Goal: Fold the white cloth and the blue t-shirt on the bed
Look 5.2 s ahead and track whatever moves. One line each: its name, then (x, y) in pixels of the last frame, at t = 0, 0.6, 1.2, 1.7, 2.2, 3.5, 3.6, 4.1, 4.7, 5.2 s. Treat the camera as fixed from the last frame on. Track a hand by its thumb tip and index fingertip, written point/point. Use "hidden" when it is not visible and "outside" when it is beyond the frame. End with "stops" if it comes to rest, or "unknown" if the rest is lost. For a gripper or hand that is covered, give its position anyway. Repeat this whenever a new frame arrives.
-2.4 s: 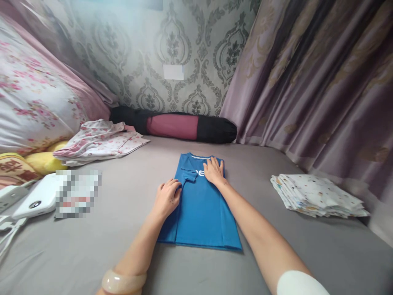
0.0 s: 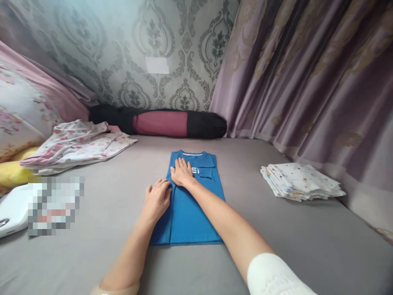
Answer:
blue t-shirt: (190, 198) (190, 198) (190, 198) (190, 198) (194, 197) (194, 186) stops
left hand: (169, 189)/(173, 184) (175, 192)/(179, 186) (177, 208)/(180, 197) (176, 234)/(175, 223) (163, 240)/(173, 230) (166, 207)/(155, 215) (167, 205)/(157, 212) (168, 200)/(162, 201) (185, 212)/(193, 205) (187, 215)/(197, 198)
right hand: (172, 167)/(177, 159) (209, 180)/(206, 173) (216, 204)/(211, 199) (217, 222)/(219, 226) (227, 245)/(220, 235) (225, 206)/(221, 205) (224, 204)/(222, 202) (227, 203)/(223, 197) (204, 220)/(197, 204) (202, 228)/(193, 207)

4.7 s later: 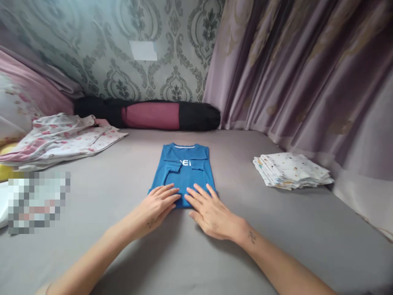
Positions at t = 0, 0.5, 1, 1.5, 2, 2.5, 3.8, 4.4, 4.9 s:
left hand: (172, 204)/(181, 197) (176, 207)/(186, 190) (174, 207)/(184, 195) (174, 206)/(184, 194) (167, 196)/(169, 180) (164, 192)/(167, 176) (174, 204)/(178, 201) (159, 201)/(170, 194) (147, 201)/(161, 191)

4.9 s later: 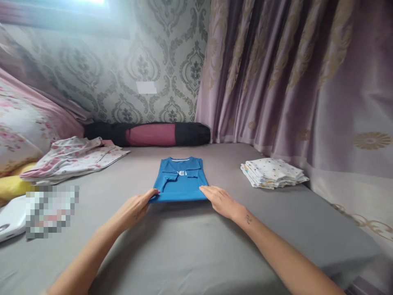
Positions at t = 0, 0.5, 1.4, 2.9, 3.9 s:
blue t-shirt: (181, 181) (181, 195) (181, 185) stops
right hand: (215, 199)/(198, 191) (212, 201)/(206, 201) (202, 171)/(203, 173) (193, 168)/(195, 166) (182, 177)/(181, 170)

